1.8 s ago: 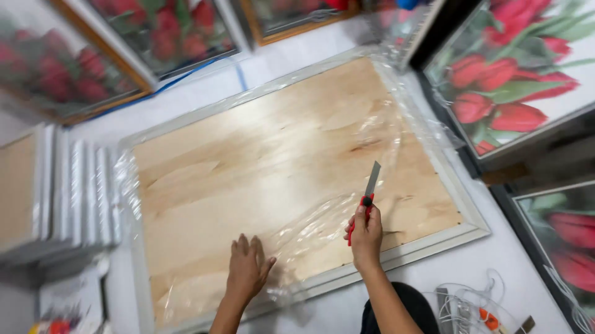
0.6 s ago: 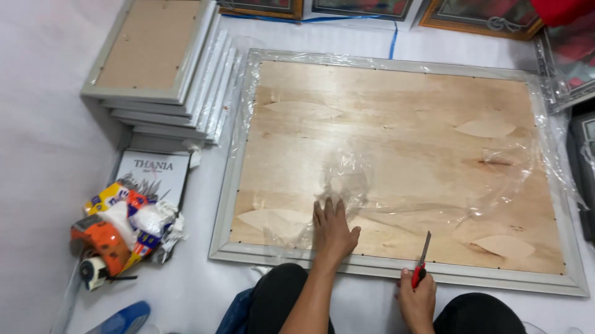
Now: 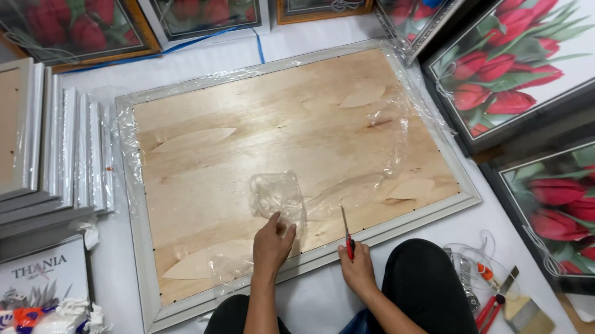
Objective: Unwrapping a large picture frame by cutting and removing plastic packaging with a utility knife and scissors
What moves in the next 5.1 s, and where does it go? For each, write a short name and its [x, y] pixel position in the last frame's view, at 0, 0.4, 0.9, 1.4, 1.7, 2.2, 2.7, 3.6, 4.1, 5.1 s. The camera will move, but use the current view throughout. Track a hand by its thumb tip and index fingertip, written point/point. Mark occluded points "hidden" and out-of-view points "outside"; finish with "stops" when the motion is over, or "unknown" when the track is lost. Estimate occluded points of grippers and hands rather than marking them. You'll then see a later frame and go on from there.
red utility knife: [350, 243] [354, 241] [361, 246] [349, 235] [273, 190] [172, 131] [161, 123] [365, 79] [371, 72] [374, 70]
crumpled clear plastic wrap: [279, 199] [281, 197] [283, 209] [397, 100] stops
long clear plastic strip: [256, 71] [256, 71] [256, 71] [256, 71] [256, 71] [256, 71] [256, 71] [256, 71] [280, 84] [303, 88]
left hand: [294, 228]/[278, 214] [297, 226]/[279, 206] [317, 258]/[290, 268] [236, 242]/[219, 249] [171, 209]/[152, 209] [140, 149]/[118, 138] [112, 131]/[108, 131] [327, 85]/[328, 67] [355, 56]/[356, 56] [371, 55]/[369, 57]
right hand: [342, 248]/[347, 252] [346, 247]/[346, 251] [352, 248]/[350, 254] [350, 243]/[344, 244] [270, 201]/[279, 193] [179, 140]/[183, 138] [172, 132]/[169, 121] [365, 93]/[372, 84] [363, 87]/[374, 80] [368, 81]/[376, 77]

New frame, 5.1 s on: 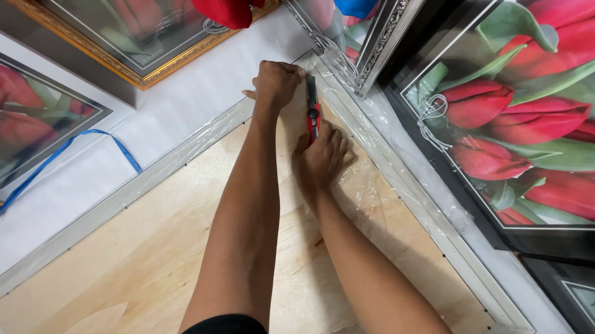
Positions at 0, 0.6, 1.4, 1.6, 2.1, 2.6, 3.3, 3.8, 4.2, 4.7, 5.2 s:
red utility knife: [313, 113] [299, 129] [302, 116] [296, 122] [293, 127] [291, 124] [269, 144] [261, 154] [259, 154] [245, 161] [227, 181]
long clear plastic strip: [232, 116] [232, 118] [229, 124] [226, 127] [214, 138] [202, 144] [203, 153] [245, 118] [251, 119] [251, 119] [219, 130]
left hand: [304, 73]/[304, 74] [298, 72]/[296, 70] [292, 81]/[288, 77] [291, 79]/[286, 76] [269, 108]/[259, 90] [270, 100]/[269, 97] [264, 102]/[271, 104] [247, 129]/[240, 110] [247, 118]/[245, 117] [243, 120]/[251, 118] [214, 145]/[207, 127]
right hand: [307, 136]/[319, 123] [298, 150]/[305, 134] [297, 129]/[308, 122] [295, 134]/[303, 120] [291, 136]/[299, 135] [294, 133]/[306, 130] [271, 153]/[273, 151] [263, 167]/[268, 155] [260, 165]/[265, 153] [247, 170]/[249, 164] [229, 194]/[238, 181]

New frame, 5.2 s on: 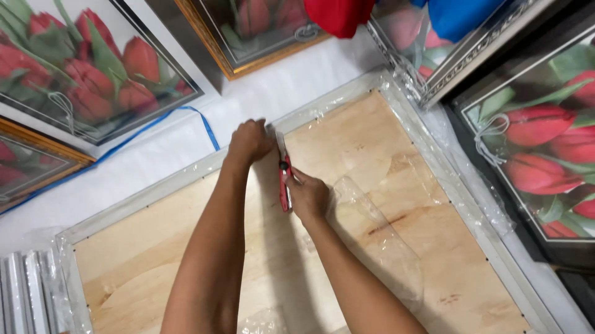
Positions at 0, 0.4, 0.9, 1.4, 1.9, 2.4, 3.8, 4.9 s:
red utility knife: [284, 168] [284, 161] [257, 193] [239, 206] [243, 205] [217, 220] [206, 215] [171, 245]
long clear plastic strip: [277, 126] [276, 129] [280, 136] [269, 143] [235, 164] [234, 166] [212, 173] [187, 190]
left hand: [270, 139]/[264, 124] [263, 142]/[271, 141] [270, 140]/[274, 139] [264, 144]/[261, 126] [225, 175]/[230, 172] [229, 176]/[228, 173] [205, 185]/[203, 182] [165, 216]/[163, 208]
right hand: [285, 179]/[291, 170] [286, 170]/[292, 160] [258, 199]/[260, 193] [242, 213]/[244, 211] [247, 219]/[255, 206] [220, 229]/[225, 219] [206, 227]/[217, 218] [169, 259]/[186, 240]

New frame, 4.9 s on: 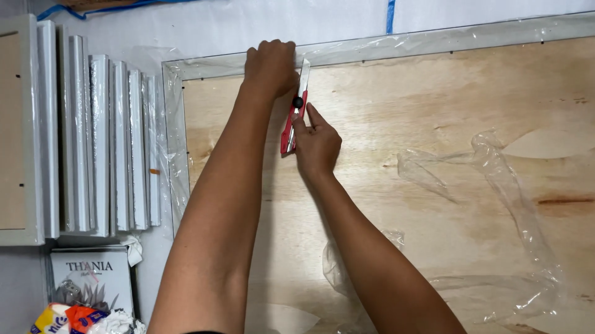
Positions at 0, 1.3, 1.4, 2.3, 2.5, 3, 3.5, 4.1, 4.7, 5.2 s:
red utility knife: [297, 104] [238, 105] [239, 107] [205, 104] [198, 114] [212, 147] [403, 301] [499, 312] outside outside
long clear plastic strip: [321, 53] [296, 47] [291, 47] [286, 57] [281, 58] [313, 92] [322, 226] [411, 249] [501, 148] [501, 148]
left hand: [286, 72]/[286, 63] [221, 74]/[222, 51] [226, 68]/[222, 64] [242, 69]/[245, 74] [239, 71]/[241, 76] [265, 106]/[268, 103] [308, 270]/[308, 262] [355, 317]/[349, 295] outside/[347, 266] [400, 313]/[335, 259]
right hand: [296, 117]/[310, 107] [238, 118]/[250, 105] [238, 119]/[251, 107] [221, 122]/[226, 116] [230, 140]/[234, 132] [254, 203]/[254, 191] [422, 316]/[407, 297] [485, 318]/[484, 316] outside outside

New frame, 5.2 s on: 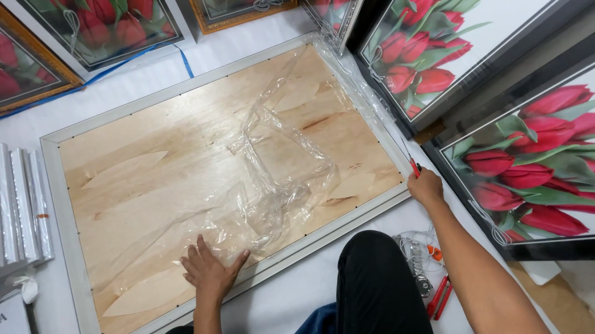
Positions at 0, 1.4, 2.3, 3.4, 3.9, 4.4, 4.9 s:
red utility knife: [415, 167] [385, 131] [372, 129] [354, 125] [359, 125] [361, 120] [330, 120]
long clear plastic strip: [256, 121] [363, 120] [352, 97] [368, 116] [361, 116] [366, 125] [374, 120]
left hand: [249, 251]/[199, 239] [375, 111]/[377, 112] [363, 118]/[373, 102] [374, 112]/[376, 114] [356, 113]/[366, 104] [364, 110]/[367, 110] [373, 102]/[372, 105]
right hand: [414, 176]/[417, 179] [382, 129]/[380, 134] [369, 129]/[366, 133] [349, 127]/[347, 132] [356, 128]/[356, 136] [356, 121]/[357, 129] [334, 122]/[335, 129]

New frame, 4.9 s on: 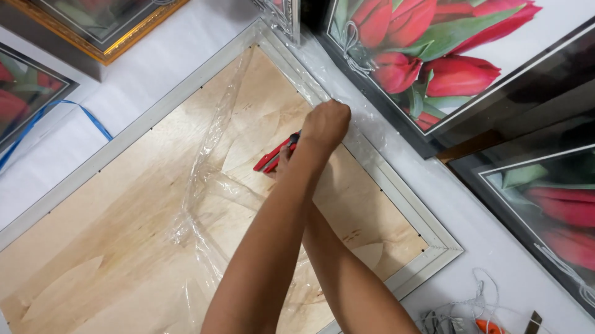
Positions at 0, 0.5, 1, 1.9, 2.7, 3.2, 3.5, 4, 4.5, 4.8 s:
red utility knife: [288, 145] [310, 137] [323, 141] hidden [289, 124] [283, 135] [281, 134] [282, 120] [286, 119] [269, 120]
long clear plastic strip: [351, 116] [345, 105] [347, 106] [335, 109] [327, 85] [295, 79] [298, 84] [306, 75] [311, 84] [304, 71]
left hand: [337, 119]/[337, 121] [330, 102]/[335, 107] [312, 98]/[341, 90] [312, 106]/[317, 108] [314, 80]/[319, 83] [250, 91]/[273, 52] [284, 88]/[286, 86] [281, 80]/[288, 58] [287, 91]/[287, 91] [284, 81]/[279, 80]
right hand: [293, 148]/[298, 152] [294, 145]/[299, 149] [319, 148]/[319, 154] [287, 146]/[291, 148] [275, 134]/[280, 135] [280, 144]/[283, 147] [279, 144]/[281, 147] [280, 131]/[281, 135] [278, 130]/[278, 135] [258, 134]/[261, 135]

